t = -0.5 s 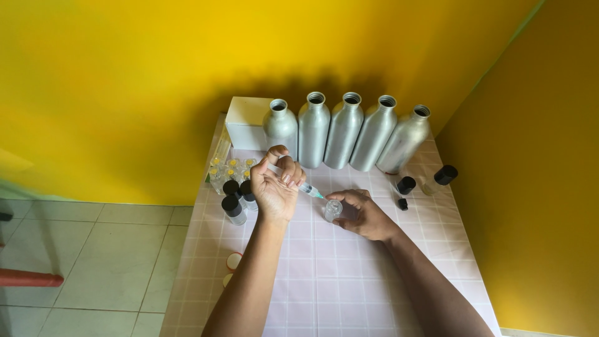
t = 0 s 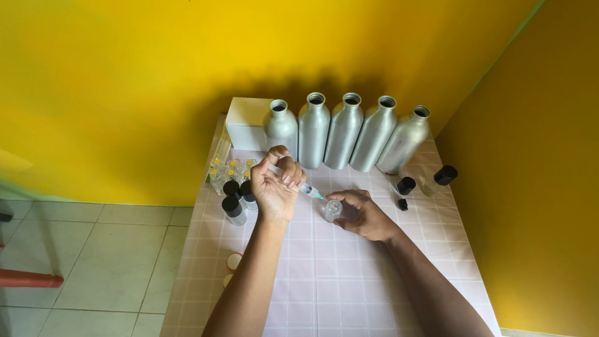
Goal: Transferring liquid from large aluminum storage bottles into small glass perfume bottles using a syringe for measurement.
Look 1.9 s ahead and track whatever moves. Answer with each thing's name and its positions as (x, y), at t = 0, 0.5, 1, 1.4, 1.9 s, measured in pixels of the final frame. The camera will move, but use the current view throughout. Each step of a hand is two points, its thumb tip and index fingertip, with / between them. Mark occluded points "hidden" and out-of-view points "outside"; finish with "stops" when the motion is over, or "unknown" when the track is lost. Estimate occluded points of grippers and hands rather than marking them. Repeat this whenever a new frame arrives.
right hand: (337, 227)/(329, 199) (336, 227)/(330, 199) (337, 226)/(330, 199) (337, 227)/(330, 199) (375, 189)/(368, 177)

